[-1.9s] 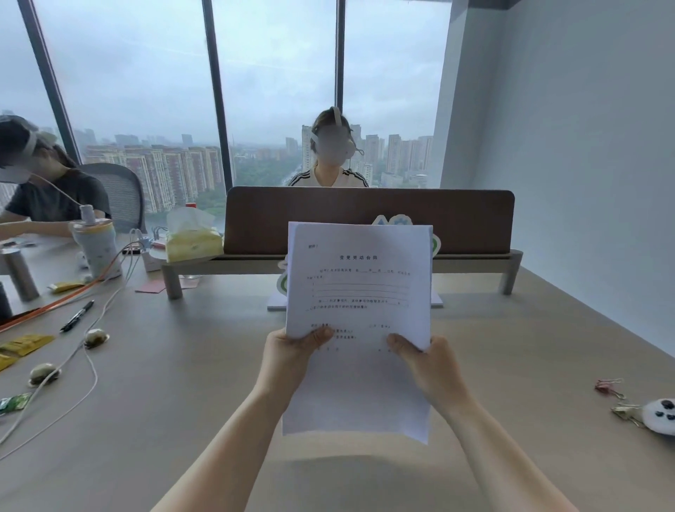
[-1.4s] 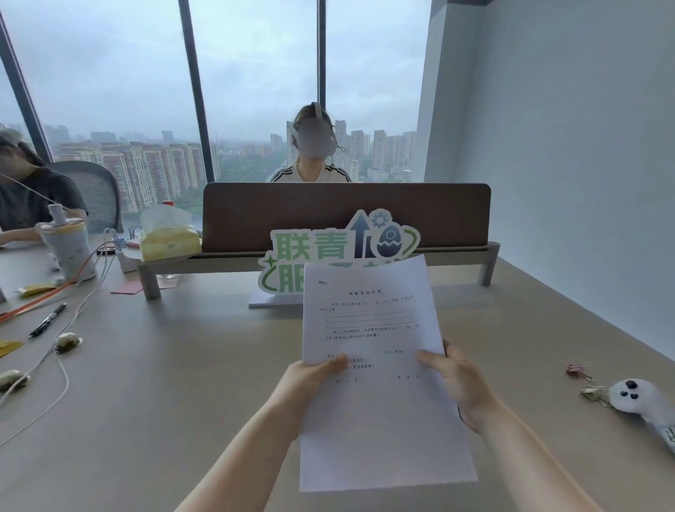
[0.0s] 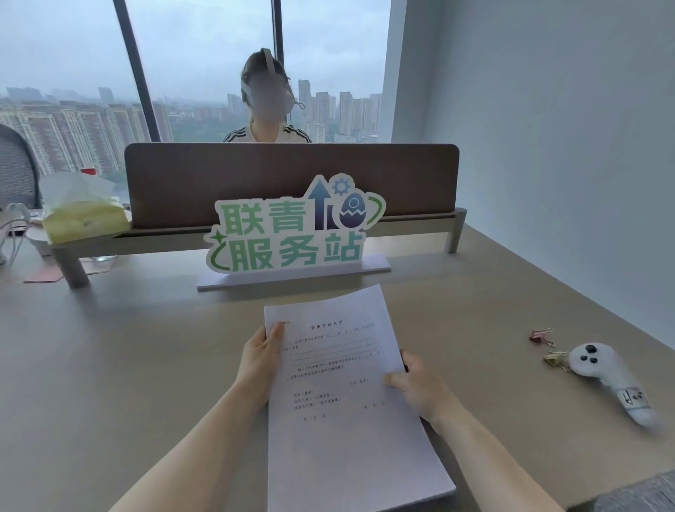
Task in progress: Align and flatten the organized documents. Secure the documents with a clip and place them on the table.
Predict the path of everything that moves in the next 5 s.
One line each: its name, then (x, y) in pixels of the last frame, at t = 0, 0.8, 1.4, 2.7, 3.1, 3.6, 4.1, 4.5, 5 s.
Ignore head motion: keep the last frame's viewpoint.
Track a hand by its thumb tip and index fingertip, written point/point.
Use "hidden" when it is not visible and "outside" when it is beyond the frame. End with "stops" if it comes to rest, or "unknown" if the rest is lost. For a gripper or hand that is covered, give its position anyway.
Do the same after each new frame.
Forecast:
pink binder clip: (538, 337) (516, 334) (504, 332) (352, 315) (306, 299) (275, 303) (281, 311) (287, 311) (286, 315)
right hand: (387, 382)/(372, 371) (534, 337)/(522, 315) (512, 335)/(518, 344) (349, 304)/(350, 321) (308, 292)/(305, 289) (278, 301)/(273, 296) (279, 308)/(272, 304) (278, 304)/(278, 305) (281, 301)/(278, 303)

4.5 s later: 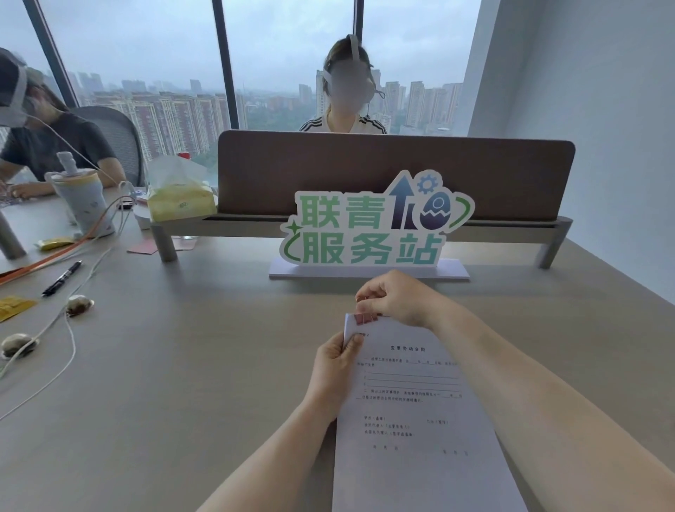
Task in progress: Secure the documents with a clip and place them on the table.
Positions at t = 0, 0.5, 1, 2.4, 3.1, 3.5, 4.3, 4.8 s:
yellow binder clip: outside outside outside (655, 421) (568, 386) (514, 369) (456, 308) (448, 320)
right hand: (355, 306)/(355, 308) (358, 303)/(354, 304) (410, 286)/(404, 280) outside/(664, 431) (558, 374)/(545, 383) (498, 335)/(480, 358) (429, 296)/(436, 309) (418, 303)/(428, 320)

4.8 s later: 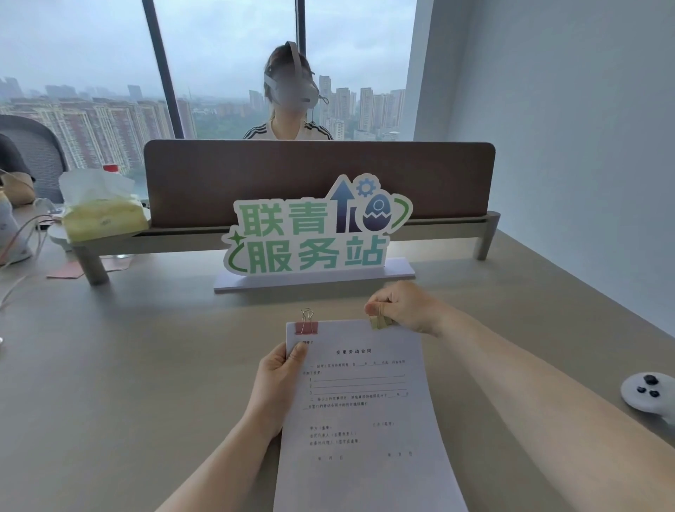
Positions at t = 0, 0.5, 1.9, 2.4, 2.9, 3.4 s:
stack of white printed documents: (361, 410) (358, 410) (338, 413) (218, 402) (148, 391) (138, 378)
pink binder clip: (306, 327) (306, 327) (285, 320) (169, 305) (109, 301) (114, 302)
yellow binder clip: (381, 320) (390, 323) (373, 330) (228, 314) (149, 310) (147, 314)
left hand: (304, 347)/(313, 352) (302, 345)/(312, 348) (281, 379)/(291, 376) (160, 405)/(167, 400) (98, 391)/(100, 391) (93, 371)/(90, 379)
right hand: (360, 305)/(371, 320) (371, 304)/(396, 326) (388, 365)/(388, 385) (280, 377)/(266, 383) (216, 379)/(217, 398) (202, 365)/(211, 382)

